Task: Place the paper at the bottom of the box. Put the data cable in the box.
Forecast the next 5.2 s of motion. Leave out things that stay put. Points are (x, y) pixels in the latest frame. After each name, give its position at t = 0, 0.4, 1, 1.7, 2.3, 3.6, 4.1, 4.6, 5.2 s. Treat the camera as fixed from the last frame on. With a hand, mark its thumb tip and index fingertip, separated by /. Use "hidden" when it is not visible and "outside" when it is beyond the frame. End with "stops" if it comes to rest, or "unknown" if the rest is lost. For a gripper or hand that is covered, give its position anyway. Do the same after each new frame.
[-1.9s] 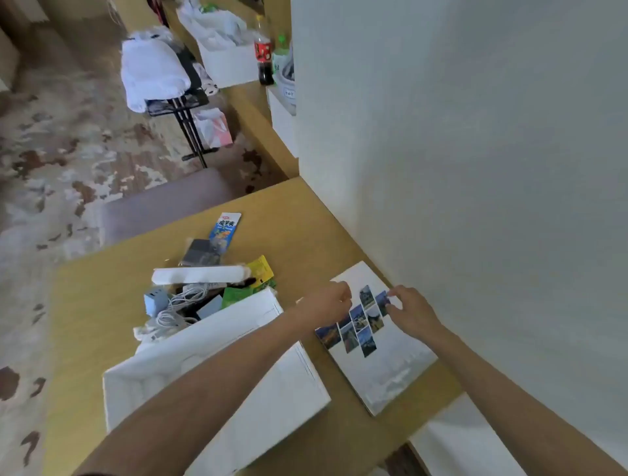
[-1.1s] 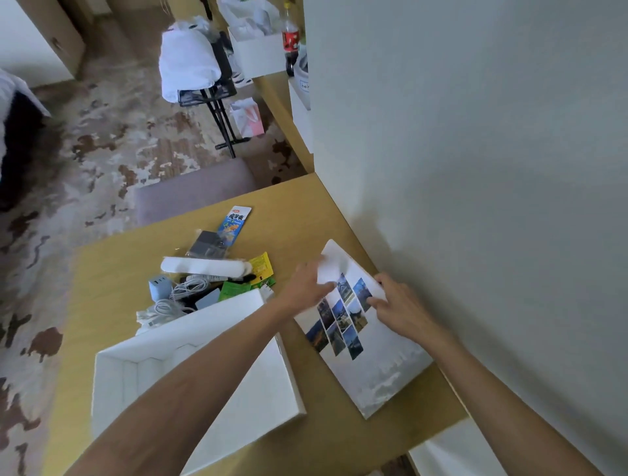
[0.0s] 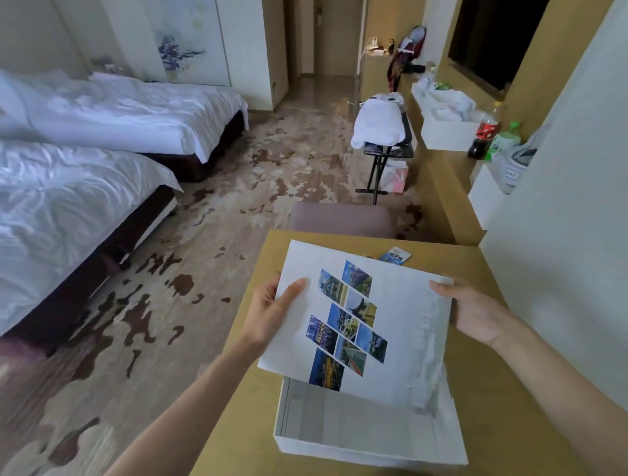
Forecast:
white paper with photo collage: (358, 326) (372, 359) (365, 382) (363, 394) (361, 392) (359, 404) stops
coiled white data cable: (350, 298) (350, 298) (350, 298) (350, 298) (350, 298) (350, 298) (339, 305) (356, 298) (410, 291)
coiled white data cable: (331, 307) (331, 307) (331, 307) (331, 307) (331, 307) (331, 307) (331, 307) (341, 304) (352, 301)
left hand: (305, 281)/(306, 287) (326, 320)/(308, 297) (315, 351)/(315, 319) (295, 339)/(317, 313) (297, 334)/(311, 324) (328, 340)/(332, 331) (303, 301)/(307, 296) (316, 281)/(325, 280) (349, 308)/(349, 289)
right hand: (425, 287)/(411, 279) (427, 342)/(438, 295) (418, 361)/(418, 329) (426, 349)/(414, 337) (432, 359)/(419, 342) (382, 336)/(373, 327) (342, 312)/(341, 299) (351, 294)/(357, 292) (398, 269)/(394, 273)

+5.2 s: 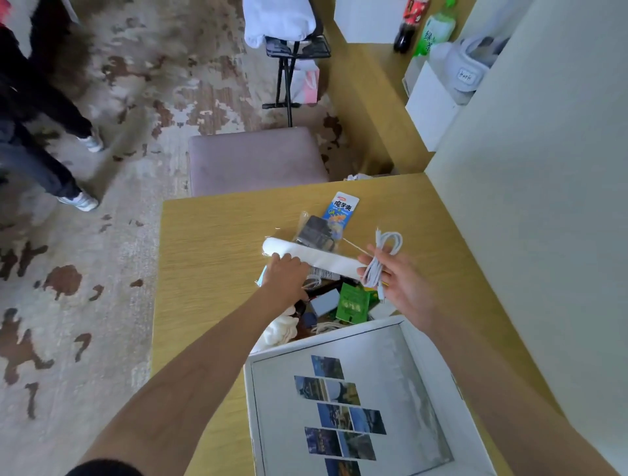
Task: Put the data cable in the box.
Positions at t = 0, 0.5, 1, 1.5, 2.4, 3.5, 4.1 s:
coiled white data cable: (380, 259) (386, 271) (389, 280) (304, 392) (293, 368) hidden (291, 372)
coiled white data cable: (309, 282) (306, 280) (294, 291) (203, 423) (233, 379) (336, 419) (303, 397)
left hand: (307, 293)/(301, 267) (308, 281)/(296, 272) (300, 269)/(298, 270) (218, 421)/(198, 411) (237, 385)/(230, 346) (319, 442)/(325, 452) (281, 442)/(283, 426)
right hand: (375, 250)/(364, 250) (386, 267)/(375, 265) (402, 287)/(380, 278) (312, 422)/(309, 398) (298, 386)/(293, 375) (332, 392)/(324, 406) (317, 392)/(311, 349)

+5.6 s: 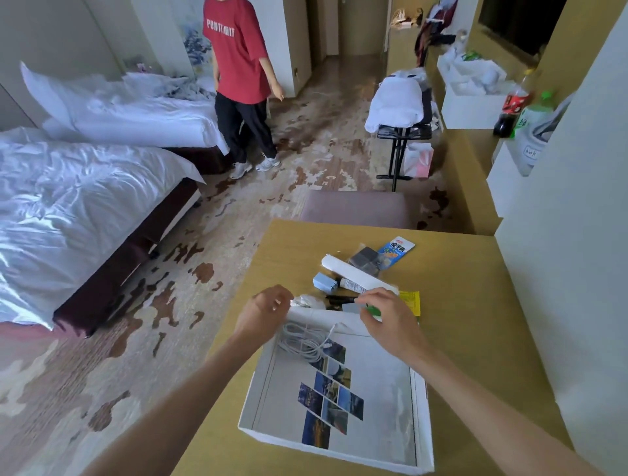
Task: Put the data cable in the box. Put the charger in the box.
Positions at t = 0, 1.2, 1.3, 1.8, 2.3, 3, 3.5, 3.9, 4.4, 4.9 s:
light blue charger: (325, 284) (317, 274) (314, 263) (333, 320) (340, 407) (289, 418) (286, 423) (289, 426) (287, 424) (276, 426)
light blue charger: (351, 307) (341, 284) (345, 273) (383, 318) (381, 433) (314, 425) (310, 430) (317, 432) (322, 429) (311, 430)
left hand: (284, 300)/(292, 300) (318, 280)/(315, 272) (317, 269)/(313, 264) (335, 331)/(330, 308) (343, 420)/(345, 395) (276, 417)/(296, 400) (273, 415)/(284, 401) (273, 412)/(280, 406) (273, 412)/(281, 405) (269, 395)/(278, 374)
right hand: (363, 308)/(354, 302) (336, 285)/(344, 280) (341, 272)/(346, 268) (379, 317)/(378, 307) (392, 437)/(384, 423) (316, 435)/(313, 415) (321, 432)/(310, 419) (310, 411)/(314, 425) (304, 427)/(314, 424) (302, 432)/(313, 422)

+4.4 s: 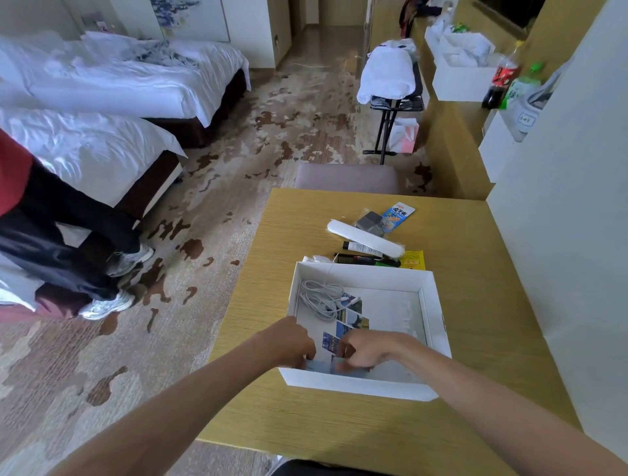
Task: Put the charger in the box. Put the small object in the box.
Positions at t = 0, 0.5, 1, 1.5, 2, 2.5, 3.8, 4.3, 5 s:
small white sock: (317, 259) (317, 259) (317, 259) (317, 259) (306, 247) (308, 216) (388, 289) (393, 289) (393, 294)
white sock with animal face: (316, 274) (316, 274) (316, 274) (316, 274) (314, 275) (350, 213) (397, 312) stops
left hand: (302, 356)/(307, 351) (300, 340)/(307, 320) (296, 291)/(305, 286) (327, 252)/(328, 243) (301, 241)/(301, 245) (296, 211)/(299, 209) (386, 299)/(379, 288) (390, 301)/(389, 279) (375, 307)/(388, 294)
right hand: (333, 366)/(340, 364) (331, 371)/(337, 364) (362, 300)/(358, 300) (375, 257)/(372, 253) (316, 267)/(321, 262) (363, 212)/(367, 215) (394, 305)/(398, 286) (417, 319)/(410, 304) (414, 315)/(402, 296)

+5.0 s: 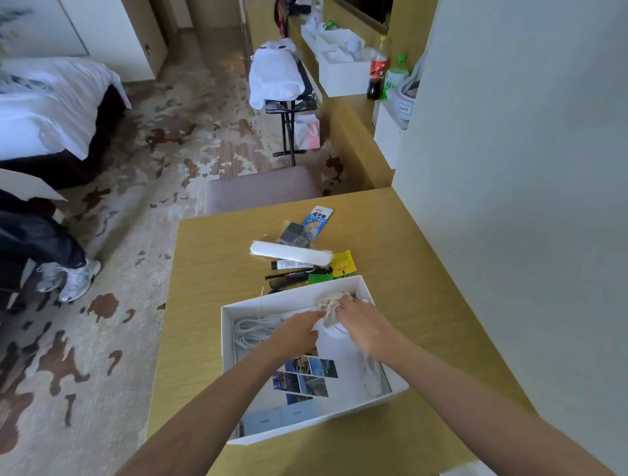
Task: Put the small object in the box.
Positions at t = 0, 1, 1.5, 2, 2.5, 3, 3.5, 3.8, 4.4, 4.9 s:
keys with brown charm: (270, 288) (270, 288) (276, 297) (270, 277) (266, 274) (284, 369) (295, 370) (301, 365) stops
green Lipton tea packet: (320, 279) (316, 284) (316, 290) (305, 268) (322, 272) (342, 358) (355, 383) (353, 385) (363, 382) (363, 382)
left hand: (317, 327)/(326, 308) (255, 282)/(262, 280) (269, 294)/(272, 296) (269, 274)/(269, 276) (247, 256)/(250, 261) (285, 339)/(284, 347) (301, 341)/(299, 345) (312, 339)/(308, 343) (320, 353)/(319, 346) (266, 278)/(270, 275)
right hand: (356, 323)/(340, 307) (315, 281)/(305, 270) (316, 301)/(307, 279) (306, 257)/(311, 262) (332, 260)/(332, 262) (341, 347)/(320, 326) (364, 370)/(356, 363) (368, 378)/(364, 370) (353, 356)/(354, 351) (335, 282)/(330, 278)

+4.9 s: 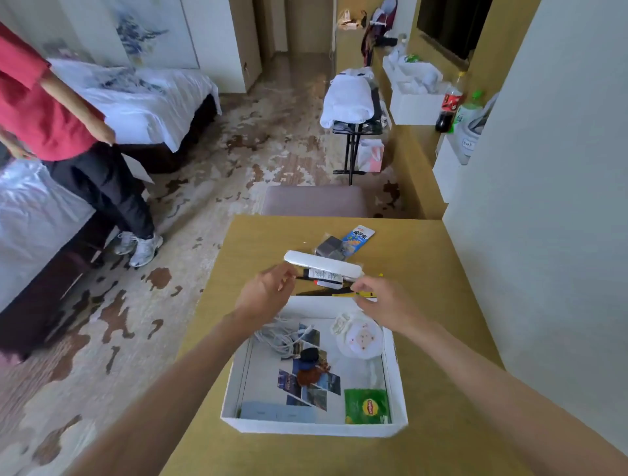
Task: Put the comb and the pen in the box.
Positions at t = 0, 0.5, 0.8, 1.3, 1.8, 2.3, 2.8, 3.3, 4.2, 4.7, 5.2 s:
black comb: (324, 292) (324, 292) (321, 292) (319, 294) (286, 272) (302, 259) (317, 356) (314, 362) (309, 385) stops
yellow Lipton tea packet: hidden (339, 296) (339, 296) (339, 296) (341, 300) (348, 265) (369, 359) (363, 400) (371, 403) stops
left hand: (291, 277)/(295, 276) (296, 271)/(300, 273) (311, 293)/(312, 286) (306, 294)/(305, 291) (274, 282)/(265, 279) (283, 279)/(273, 274) (286, 360)/(281, 355) (284, 362)/(287, 359) (285, 291)/(288, 294) (280, 266)/(284, 269) (300, 283)/(297, 275)
right hand: (355, 297)/(351, 293) (344, 289)/(341, 283) (345, 308)/(340, 293) (339, 283)/(343, 283) (342, 300)/(340, 296) (354, 252)/(357, 259) (367, 347)/(366, 349) (355, 389)/(358, 382) (358, 295)/(354, 299) (336, 284)/(328, 284) (322, 283)/(328, 282)

